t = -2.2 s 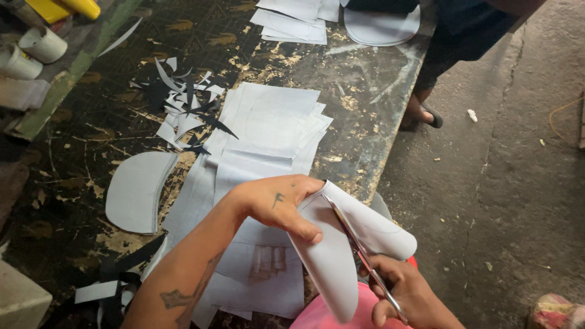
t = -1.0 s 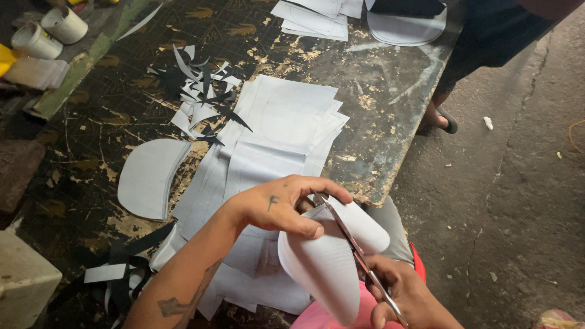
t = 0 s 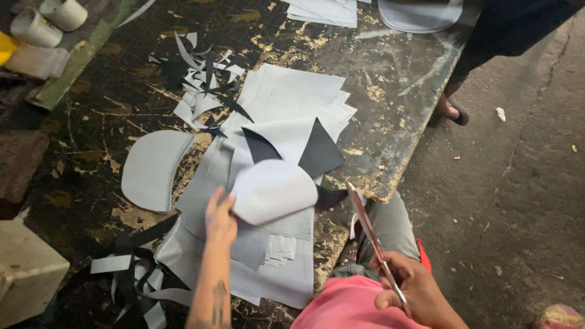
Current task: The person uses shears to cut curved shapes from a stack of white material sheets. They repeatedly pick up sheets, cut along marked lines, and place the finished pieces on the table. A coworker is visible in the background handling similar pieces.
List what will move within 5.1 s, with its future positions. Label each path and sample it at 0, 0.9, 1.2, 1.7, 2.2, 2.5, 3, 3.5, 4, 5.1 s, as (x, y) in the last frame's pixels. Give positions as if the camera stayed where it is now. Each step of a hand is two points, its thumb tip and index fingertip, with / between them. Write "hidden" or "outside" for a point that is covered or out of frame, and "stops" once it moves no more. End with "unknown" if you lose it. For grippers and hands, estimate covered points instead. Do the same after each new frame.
metal shears: (376, 245) (391, 249) (411, 243) (434, 279) (388, 268) (348, 275) (293, 224) (268, 177) (262, 177) (261, 182)
curved white piece with black backing: (273, 191) (297, 232) (293, 228) (289, 224) (270, 255) (235, 220) (172, 202) (151, 177) (142, 182) (168, 205)
left hand: (235, 195)/(224, 184) (303, 298)/(301, 247) (311, 286)/(302, 243) (302, 255)/(294, 236) (251, 264)/(265, 247) (230, 235)/(247, 215) (173, 213)/(192, 182) (157, 191)/(170, 164) (150, 193)/(169, 164) (166, 227)/(163, 215)
right hand: (377, 304)/(376, 267) (383, 295)/(387, 269) (401, 285)/(406, 267) (432, 319)/(431, 300) (393, 310)/(391, 290) (366, 324)/(351, 295) (314, 271)/(293, 240) (297, 215)/(274, 197) (290, 216)/(272, 198) (301, 215)/(269, 200)

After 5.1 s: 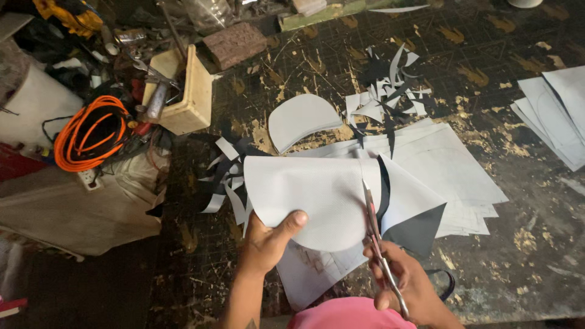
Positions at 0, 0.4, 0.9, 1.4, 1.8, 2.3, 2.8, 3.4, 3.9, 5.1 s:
curved white piece with black backing: (311, 198) (310, 202) (311, 202) (312, 205) (312, 212) (327, 218) (331, 221) (331, 232) (329, 231) (334, 234)
left hand: (299, 214)/(301, 197) (301, 217)/(301, 204) (304, 220)/(304, 210) (304, 222)/(304, 216) (308, 236)/(307, 230) (322, 258)/(320, 249) (328, 262)/(322, 250) (295, 263)/(308, 241) (320, 269)/(316, 254) (329, 275)/(327, 260)
right hand: (381, 302)/(366, 254) (383, 309)/(368, 254) (373, 304)/(368, 257) (365, 296)/(366, 262) (370, 299)/(364, 262) (376, 302)/(369, 258) (369, 292)/(369, 264) (372, 302)/(372, 268) (381, 310)/(370, 260) (362, 296)/(368, 269)

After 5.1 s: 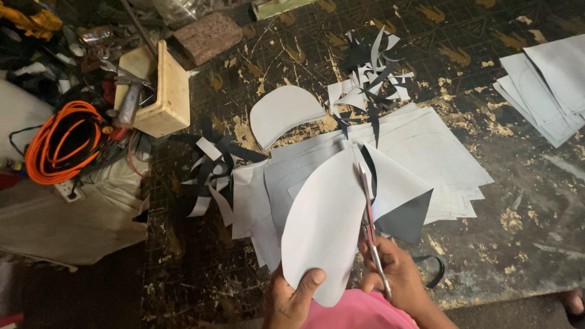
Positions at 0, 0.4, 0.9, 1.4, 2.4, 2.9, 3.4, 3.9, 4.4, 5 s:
metal shears: (371, 228) (372, 225) (373, 226) (373, 223) (364, 218) (390, 176) (407, 194) (391, 208) (390, 206) (386, 210)
curved white piece with black backing: (323, 225) (329, 230) (334, 238) (334, 234) (334, 211) (322, 183) (282, 19) (285, 97) (286, 92) (297, 100)
left hand: (319, 266)/(317, 251) (320, 270)/(316, 245) (326, 277)/(320, 247) (327, 276)/(322, 248) (325, 244)/(330, 231) (298, 213)/(289, 192) (290, 61)/(294, 42) (269, 131)/(269, 118) (272, 129)/(269, 112) (298, 109)/(287, 92)
right hand: (355, 284)/(360, 255) (361, 281)/(361, 247) (368, 276)/(360, 243) (357, 272)/(361, 247) (367, 244)/(365, 224) (371, 204)/(382, 196) (389, 217)/(396, 212) (378, 230)/(387, 223) (376, 230)/(386, 223) (371, 233)/(382, 224)

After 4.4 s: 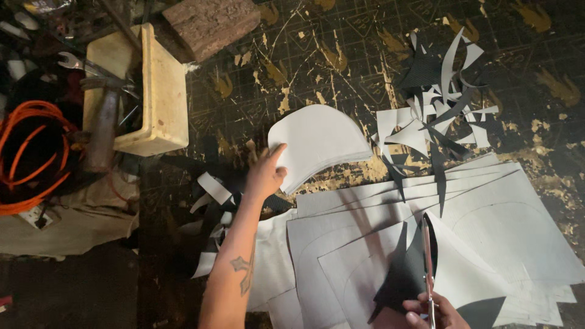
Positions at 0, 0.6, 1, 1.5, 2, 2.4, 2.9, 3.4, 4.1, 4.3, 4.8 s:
metal shears: (429, 276) (424, 282) (420, 289) outside outside outside outside outside outside outside outside
curved white piece with black backing: (316, 143) (327, 143) (332, 148) (328, 204) stops
white marked sheet with black backing: (446, 274) (446, 274) (446, 274) (446, 274) (419, 265) (330, 323) outside (332, 324) (327, 242) (335, 278) (339, 267)
left hand: (285, 169)/(281, 143) (320, 135)/(305, 107) (322, 138)/(313, 106) (397, 306)/(388, 265) (402, 316)/(401, 296) outside outside outside/(308, 305) outside outside (374, 320)/(376, 315)
right hand: (411, 308)/(421, 295) (405, 313)/(418, 299) (407, 325)/(415, 307) outside outside outside outside outside outside outside outside

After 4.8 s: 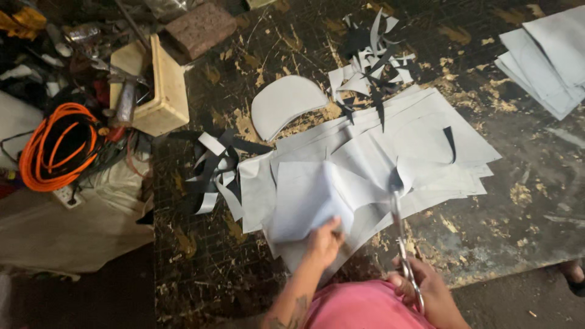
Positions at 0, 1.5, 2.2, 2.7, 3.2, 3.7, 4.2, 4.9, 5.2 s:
metal shears: (402, 247) (397, 235) (400, 235) (394, 229) (392, 227) (390, 226) (401, 231) (397, 224) (396, 224)
white marked sheet with black backing: (313, 199) (357, 165) (369, 165) (358, 172) (358, 170) (357, 170) (372, 189) (359, 186) (344, 178)
left hand: (336, 216)/(337, 215) (380, 194)/(376, 185) (385, 217)/(382, 207) (376, 218)/(374, 210) (371, 218)/(369, 197) (368, 220)/(363, 192) (367, 243)/(371, 224) (345, 236)/(347, 214) (322, 217)/(326, 184)
right hand: (393, 278)/(396, 264) (380, 287)/(382, 255) (389, 288)/(380, 245) (378, 283)/(377, 244) (369, 278)/(377, 249) (373, 277)/(376, 250) (394, 293)/(381, 243) (374, 276)/(381, 248) (374, 279)/(381, 246)

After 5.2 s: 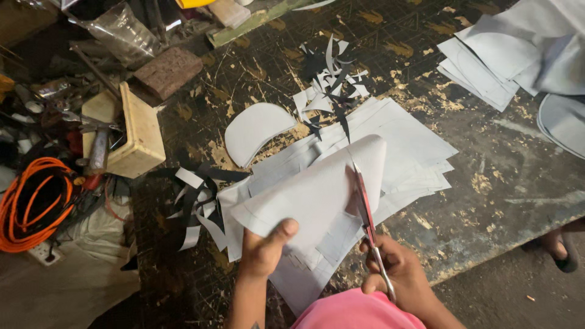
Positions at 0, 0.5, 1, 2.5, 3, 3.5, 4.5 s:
metal shears: (369, 228) (381, 230) (375, 230) (375, 233) (369, 233) (379, 236) (369, 238)
white marked sheet with black backing: (313, 192) (318, 202) (301, 199) (297, 196) (290, 197) (316, 197) (297, 194)
left hand: (294, 230)/(298, 200) (310, 242)/(307, 217) (290, 234)/(293, 207) (270, 229)/(272, 203) (264, 225)/(266, 194) (282, 241)/(288, 209) (260, 233)/(268, 196)
right hand: (357, 284)/(360, 252) (362, 274)/(363, 243) (362, 282)/(364, 249) (366, 291)/(364, 249) (356, 289)/(363, 255) (384, 297)/(364, 247) (365, 296)/(363, 258)

